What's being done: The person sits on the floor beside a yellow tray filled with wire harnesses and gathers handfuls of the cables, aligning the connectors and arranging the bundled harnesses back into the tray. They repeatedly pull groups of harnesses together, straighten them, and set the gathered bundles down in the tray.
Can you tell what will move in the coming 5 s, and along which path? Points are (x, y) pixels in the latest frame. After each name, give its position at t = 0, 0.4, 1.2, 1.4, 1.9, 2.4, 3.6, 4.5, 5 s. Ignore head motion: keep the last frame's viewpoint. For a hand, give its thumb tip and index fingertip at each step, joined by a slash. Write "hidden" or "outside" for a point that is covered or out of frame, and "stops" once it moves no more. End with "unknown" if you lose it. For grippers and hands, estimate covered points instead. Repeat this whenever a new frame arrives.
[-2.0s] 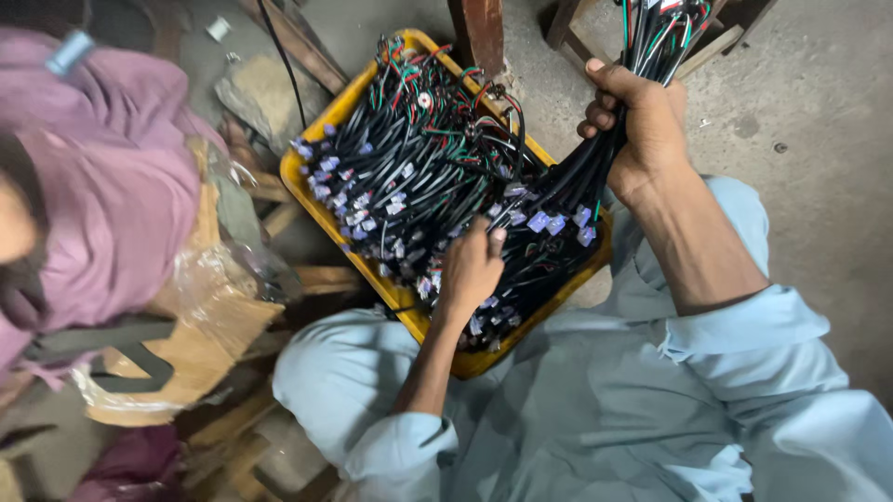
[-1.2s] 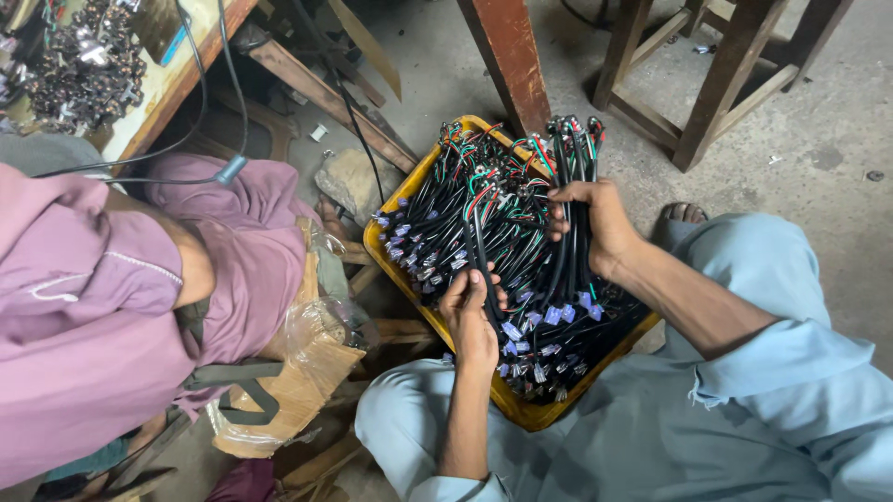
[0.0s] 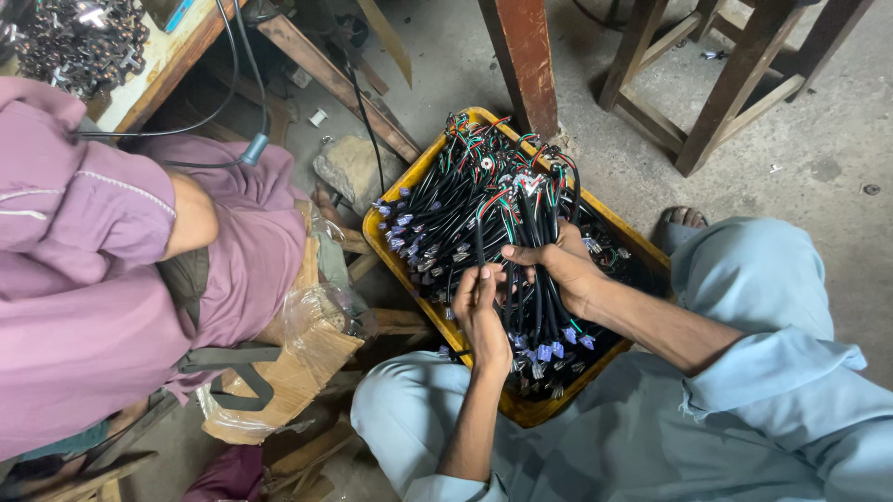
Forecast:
bundle of black wire harnesses: (533, 265) (570, 258) (609, 248) (642, 218) (658, 215) (727, 175) (771, 147) (777, 120) (791, 111)
left hand: (486, 269)/(500, 273) (543, 263)/(549, 262) (634, 280)/(568, 227) (601, 238)/(573, 208) (568, 234)/(606, 219) (589, 232)/(635, 213) (648, 248)/(647, 238) (658, 230)/(646, 215) (670, 224)/(668, 207)
right hand: (504, 255)/(518, 243) (537, 244)/(557, 230) (587, 230)/(580, 228) (633, 179)/(625, 176) (637, 163)/(648, 170) (728, 109)/(733, 114) (784, 70)/(794, 82) (799, 46)/(791, 53) (814, 45)/(802, 49)

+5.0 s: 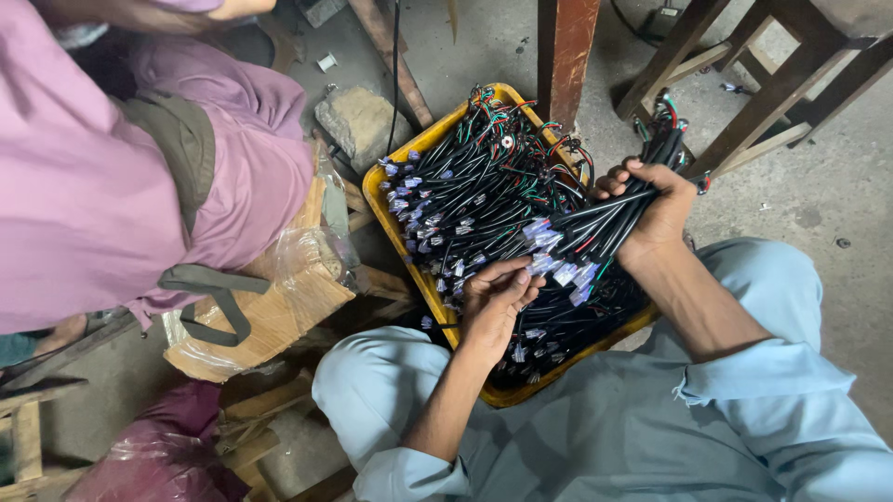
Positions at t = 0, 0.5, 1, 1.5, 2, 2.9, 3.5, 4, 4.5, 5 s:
bundle of black wire harnesses: (619, 212) (619, 216) (623, 213) (627, 211) (549, 248) hidden hidden hidden hidden hidden
left hand: (526, 277)/(528, 262) (533, 283)/(533, 271) (541, 282)/(540, 268) (532, 272)/(531, 261) (576, 309)/(561, 256) (550, 302)/(550, 274) (550, 319)/(561, 295) (568, 348)/(563, 293) (539, 297)/(521, 263) (496, 243)/(489, 226)
right hand: (640, 167)/(635, 167) (641, 168)/(636, 172) (641, 164)/(638, 177) (638, 167)/(639, 171) (514, 261)/(528, 245) (574, 190)/(585, 176) (563, 192)/(573, 177) (556, 198)/(564, 183) (571, 181)/(582, 175) (581, 197)/(586, 178)

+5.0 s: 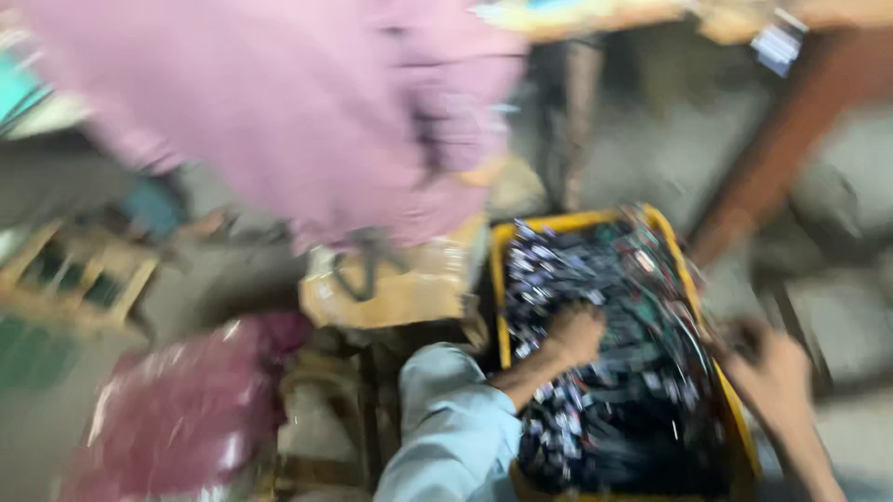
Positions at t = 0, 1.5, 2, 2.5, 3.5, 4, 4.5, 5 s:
bundle of black wire harnesses: hidden (626, 288) (685, 307) (646, 305) (682, 312) (700, 328) (719, 313) (674, 341)
left hand: (595, 343)/(596, 324) (612, 294)/(605, 290) (663, 321)/(666, 321) (656, 297)/(658, 293) (671, 302)/(666, 307) (677, 308)/(682, 315) (671, 292)/(680, 298) (667, 297)/(667, 298)
right hand: (712, 342)/(724, 329) (680, 314)/(691, 304) (706, 290)/(687, 289) (647, 326)/(652, 302) (695, 305)/(691, 306) (726, 299)/(712, 296) (745, 293)/(723, 295) (679, 311)/(662, 322)

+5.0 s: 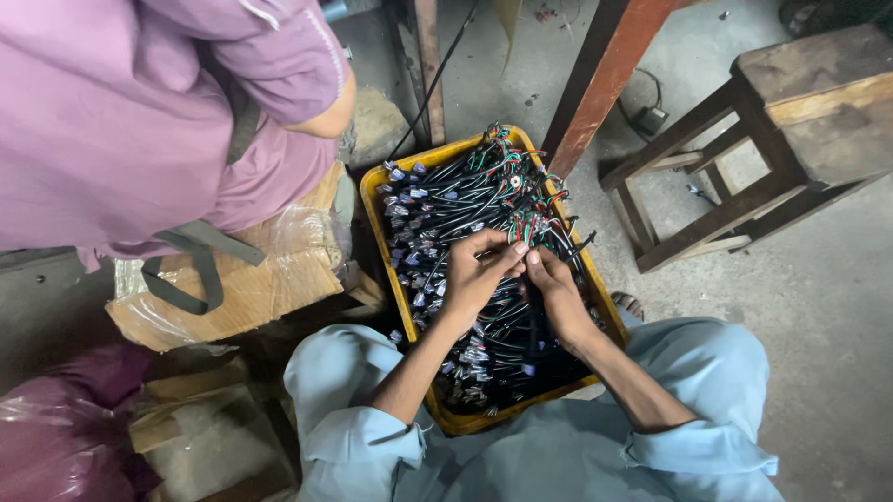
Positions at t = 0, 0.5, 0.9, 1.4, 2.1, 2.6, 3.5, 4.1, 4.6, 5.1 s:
bundle of black wire harnesses: (532, 286) (596, 273) (624, 265) (622, 268) (628, 270) (568, 268) (572, 265) (573, 267) stops
left hand: (518, 244)/(519, 243) (488, 255)/(484, 246) (500, 292)/(504, 277) (505, 287)/(504, 276) (464, 233)/(471, 245) (552, 274)/(550, 271) (556, 282)/(556, 284) (553, 284)/(553, 279) (551, 280)/(551, 280) (552, 288)/(555, 291)
right hand: (531, 254)/(519, 268) (604, 224)/(598, 251) (616, 222)/(617, 240) (614, 226)/(613, 242) (633, 229)/(625, 240) (563, 246)/(564, 252) (582, 235)/(580, 245) (586, 234)/(579, 242) (595, 232)/(586, 240) (599, 231)/(585, 229)

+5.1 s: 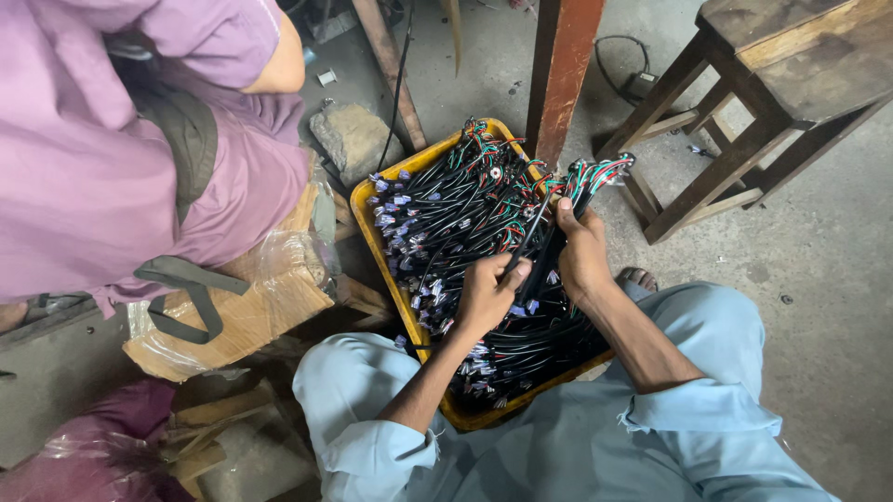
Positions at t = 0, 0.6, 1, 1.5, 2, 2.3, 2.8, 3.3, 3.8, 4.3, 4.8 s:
bundle of black wire harnesses: (553, 240) (539, 242) (530, 244) (485, 259) (492, 256) (499, 252) (518, 252) (512, 271) (524, 257) (550, 247) (556, 250)
left hand: (527, 266)/(532, 269) (526, 258)/(521, 262) (523, 267)/(515, 252) (458, 228)/(467, 228) (448, 231)/(444, 210) (463, 226)/(456, 200) (484, 252)/(481, 230) (461, 231)/(457, 217) (538, 290)/(507, 230) (534, 293)/(518, 241) (469, 226)/(510, 231)
right hand: (565, 201)/(553, 201) (533, 215)/(526, 212) (517, 229)/(514, 228) (479, 271)/(492, 248) (481, 261)/(491, 255) (485, 256)/(493, 241) (506, 256)/(501, 253) (492, 264)/(492, 254) (528, 217)/(523, 227) (581, 188)/(578, 208) (589, 189)/(579, 221)

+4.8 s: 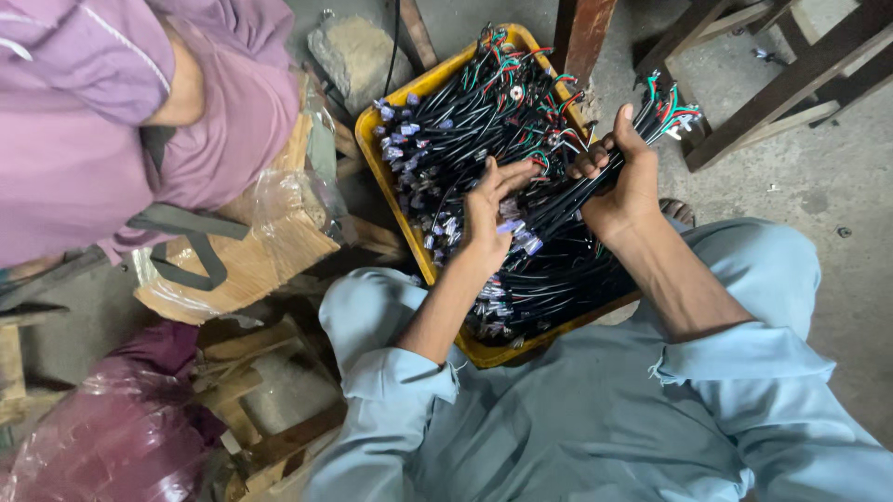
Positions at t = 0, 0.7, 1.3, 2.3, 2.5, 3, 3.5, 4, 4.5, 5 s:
bundle of black wire harnesses: (586, 184) (529, 196) hidden hidden hidden hidden hidden hidden hidden hidden
single black wire harness: hidden hidden hidden hidden hidden (632, 157) (572, 150) (659, 130) (634, 103) (647, 99)
left hand: (485, 157)/(533, 162) (541, 220)/(544, 210) (579, 307)/(546, 265) (570, 253)/(557, 236) (591, 207)/(604, 189) (641, 165)/(649, 156) (537, 183)/(538, 182) (539, 176)/(532, 155) (503, 150)/(492, 135) (452, 118)/(447, 113)
right hand: (633, 107)/(617, 149) (540, 166)/(538, 180) (599, 132)/(612, 132) (614, 114)/(636, 102) (631, 85)/(653, 76) (754, 66)/(780, 48) (648, 132)/(649, 176) (657, 80)/(639, 104) (621, 68)/(615, 82) (630, 70)/(628, 83)

